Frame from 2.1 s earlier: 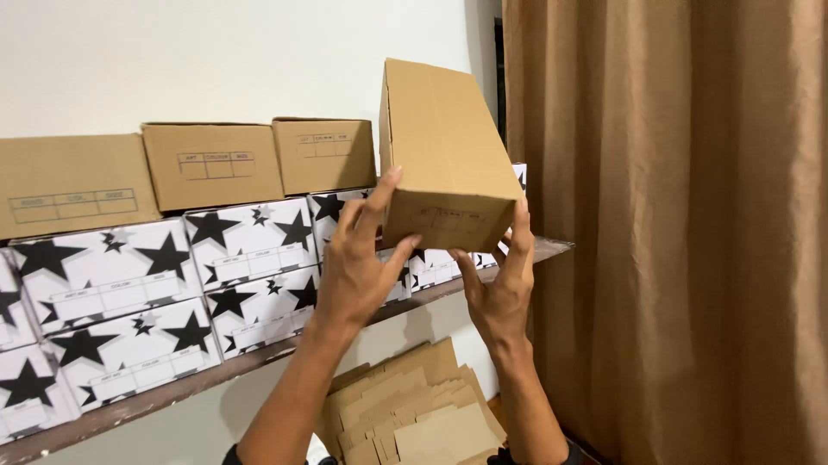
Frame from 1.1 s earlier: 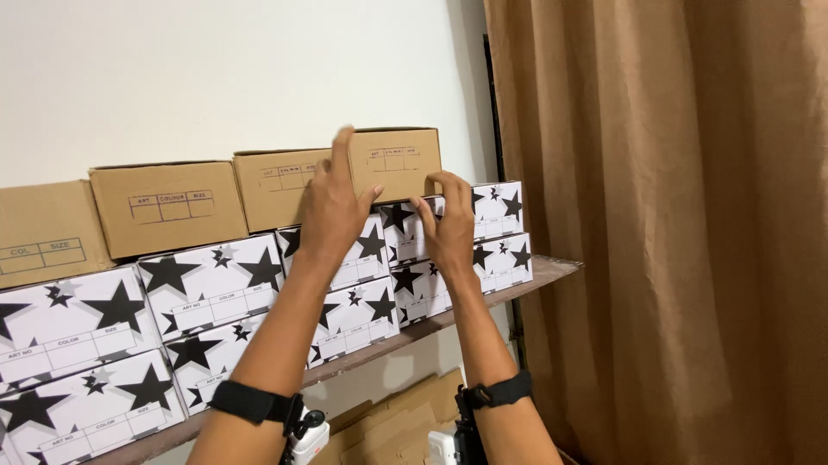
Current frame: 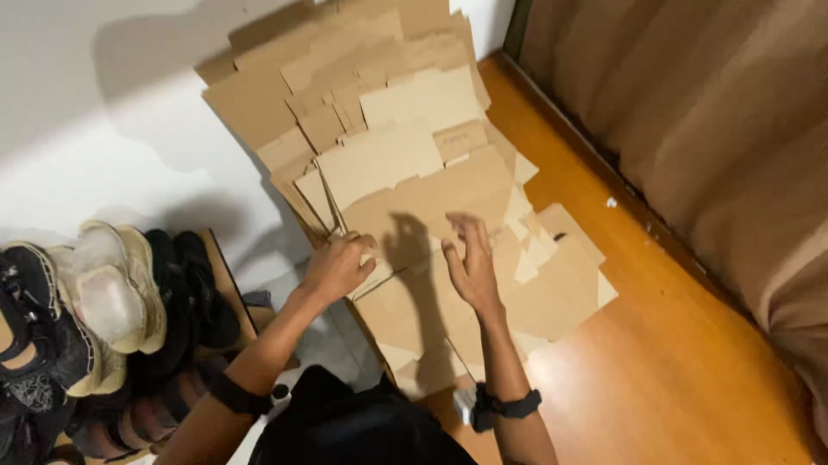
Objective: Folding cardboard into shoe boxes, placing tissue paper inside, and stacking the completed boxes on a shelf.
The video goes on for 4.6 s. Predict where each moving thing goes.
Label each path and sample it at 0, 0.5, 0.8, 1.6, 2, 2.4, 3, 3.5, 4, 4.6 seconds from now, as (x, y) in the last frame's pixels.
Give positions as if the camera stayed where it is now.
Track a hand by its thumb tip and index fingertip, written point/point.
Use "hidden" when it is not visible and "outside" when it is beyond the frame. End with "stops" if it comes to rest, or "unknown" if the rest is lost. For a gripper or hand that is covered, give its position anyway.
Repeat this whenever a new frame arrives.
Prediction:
brown foldable cardboard shoe box: (411, 200) (411, 200) (345, 202) (327, 186) (369, 161) (496, 311) (630, 454) outside (601, 442) (619, 452)
left hand: (376, 261)/(372, 248) (373, 308)/(371, 294) (337, 278)/(326, 262) (327, 246)/(323, 242) (376, 279)/(365, 213) (442, 314)/(427, 316) (531, 385)/(525, 377) (533, 413)/(552, 387) (504, 389)/(527, 356) (505, 443)/(525, 374)
right hand: (444, 239)/(449, 216) (419, 304)/(422, 291) (391, 287)/(396, 276) (369, 269)/(367, 265) (443, 242)/(441, 242) (531, 351)/(535, 357) outside/(522, 444) outside (560, 455)/(596, 447) (541, 434)/(581, 409)

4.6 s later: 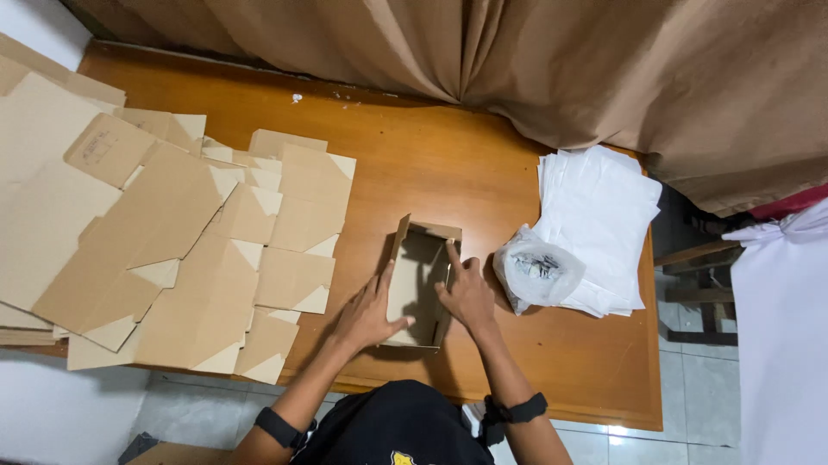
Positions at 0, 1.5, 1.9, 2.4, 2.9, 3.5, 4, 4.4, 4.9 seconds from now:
left hand: (411, 322)/(387, 259) (416, 334)/(407, 275) (411, 293)/(393, 257) (415, 294)/(400, 251) (418, 298)/(400, 252) (418, 302)/(402, 259) (420, 282)/(393, 244) (421, 282)/(398, 253) (419, 280)/(397, 252)
right hand: (437, 286)/(450, 242) (425, 288)/(444, 237) (432, 296)/(450, 259) (424, 327)/(424, 317) (433, 315)/(432, 303) (431, 313)/(437, 299) (444, 247)/(450, 226) (443, 258)/(424, 242) (435, 278)/(422, 263)

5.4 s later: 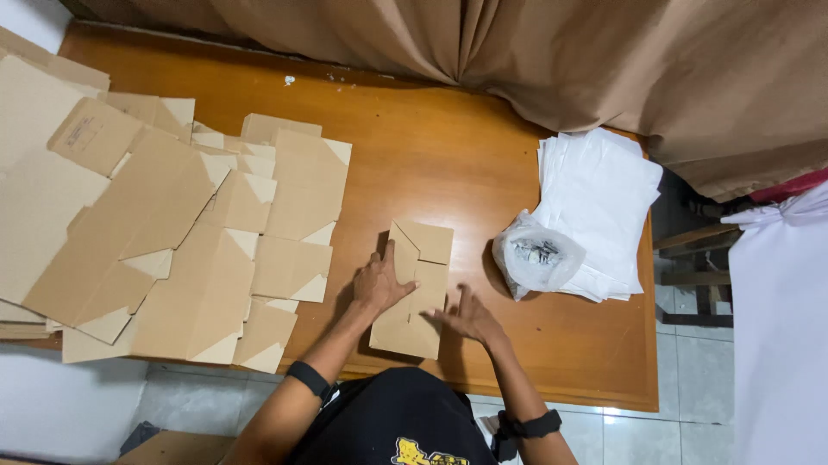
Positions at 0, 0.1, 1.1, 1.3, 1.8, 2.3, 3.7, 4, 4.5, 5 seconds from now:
brown foldable cardboard shoe box: (411, 289) (411, 289) (399, 280) (407, 283) (420, 245) (425, 251) (363, 253) stops
white tissue paper sheet: hidden hidden hidden hidden hidden (600, 217) (600, 217) (600, 217) (604, 161) (610, 166)
left hand: (415, 286)/(389, 240) (415, 284)/(388, 238) (426, 215)/(412, 198) (406, 223)/(392, 206) (395, 247)/(368, 222) (387, 308)/(363, 269) (505, 309)/(484, 270) (576, 278)/(563, 245) (575, 232)/(570, 209) (577, 245)/(574, 228)
right hand: (432, 307)/(461, 276) (429, 318)/(458, 293) (455, 294)/(447, 299) (467, 287)/(461, 289) (482, 274)/(499, 248) (469, 320)/(494, 301) (530, 316)/(548, 292) (576, 281)/(591, 260) (598, 232)/(595, 212) (595, 244)/(598, 223)

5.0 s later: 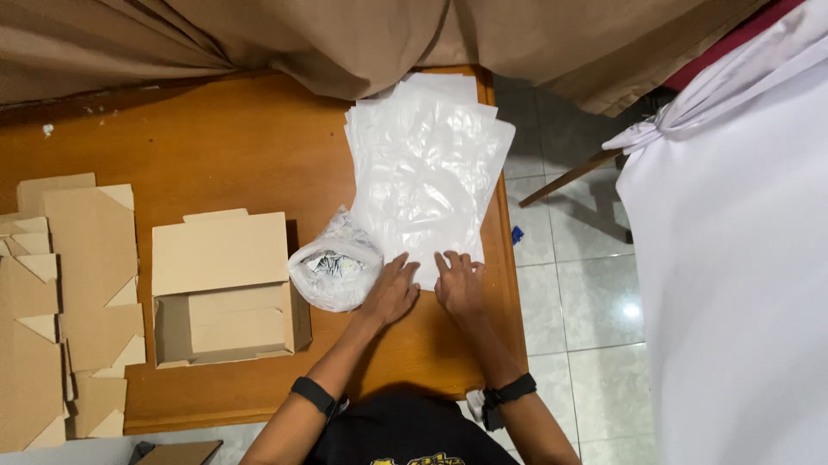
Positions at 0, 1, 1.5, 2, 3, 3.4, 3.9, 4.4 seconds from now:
white tissue paper sheet: (427, 191) (350, 364) (206, 365) (221, 354) (243, 355) (258, 357) (262, 357) (250, 361)
left hand: (416, 285)/(415, 262) (293, 360)/(296, 354) (134, 381)/(138, 380) (166, 362)/(150, 348) (197, 384)/(211, 342) (213, 387)/(227, 331) (217, 392)/(229, 334) (221, 358)/(234, 339)
right hand: (440, 279)/(440, 253) (281, 417)/(287, 385) (274, 376)/(290, 350) (289, 366)/(307, 341) (286, 352)/(280, 327) (307, 345)/(291, 319) (305, 352)/(302, 320) (260, 375)/(267, 344)

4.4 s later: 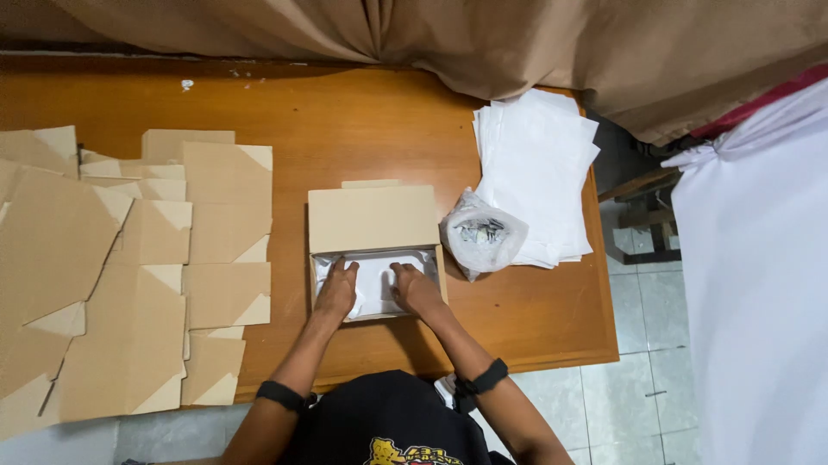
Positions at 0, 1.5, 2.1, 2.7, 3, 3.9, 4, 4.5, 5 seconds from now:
brown foldable cardboard shoe box: (375, 252) (375, 252) (375, 252) (375, 252) (375, 252) (350, 312) (350, 313) (332, 317) (334, 313)
white tissue paper sheet: (375, 283) (346, 281) (346, 281) (361, 298) (360, 310) (360, 310) (360, 310) hidden hidden
small silica gel packet: hidden (453, 228) (371, 292) (393, 317) hidden hidden hidden hidden hidden
left hand: (346, 280)/(355, 265) (455, 233)/(454, 217) (326, 304)/(336, 288) (374, 328)/(346, 315) (344, 287)/(335, 277) (269, 270)/(288, 259) (278, 274)/(284, 263) (320, 335)/(297, 286) (317, 345)/(303, 293)
right hand: (396, 292)/(397, 266) (458, 223)/(458, 223) (380, 300)/(366, 293) (389, 316)/(392, 307) (405, 293)/(407, 282) (466, 256)/(442, 250) (459, 261)/(446, 252) (386, 333)/(405, 278) (383, 329)/(403, 281)

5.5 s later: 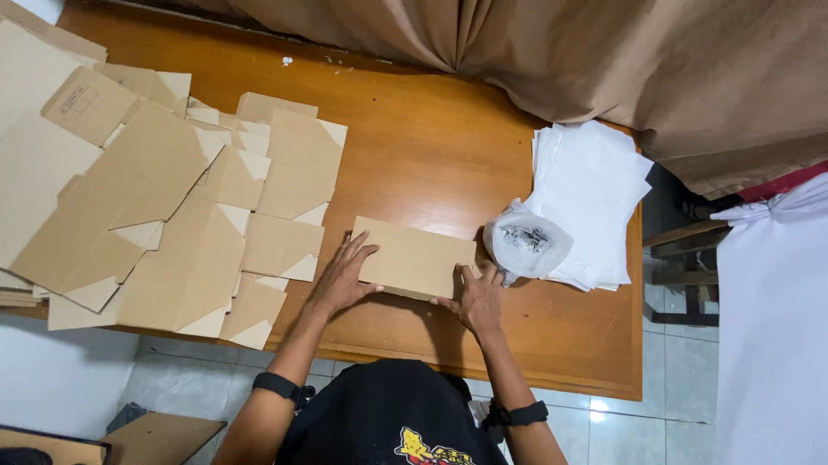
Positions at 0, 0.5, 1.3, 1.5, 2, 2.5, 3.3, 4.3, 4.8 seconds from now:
brown foldable cardboard shoe box: (411, 261) (418, 254) (411, 253) (405, 242) (418, 250) (327, 281) outside hidden hidden
left hand: (382, 291)/(377, 248) (385, 283)/(384, 245) (403, 304)/(370, 266) (420, 329)/(372, 266) (423, 337)/(400, 302) (380, 401)/(336, 392) outside unknown
right hand: (432, 300)/(460, 265) (426, 292)/(449, 265) (442, 293)/(464, 266) (431, 307)/(455, 259) (467, 315)/(474, 276) (428, 351)/(438, 316) outside unknown

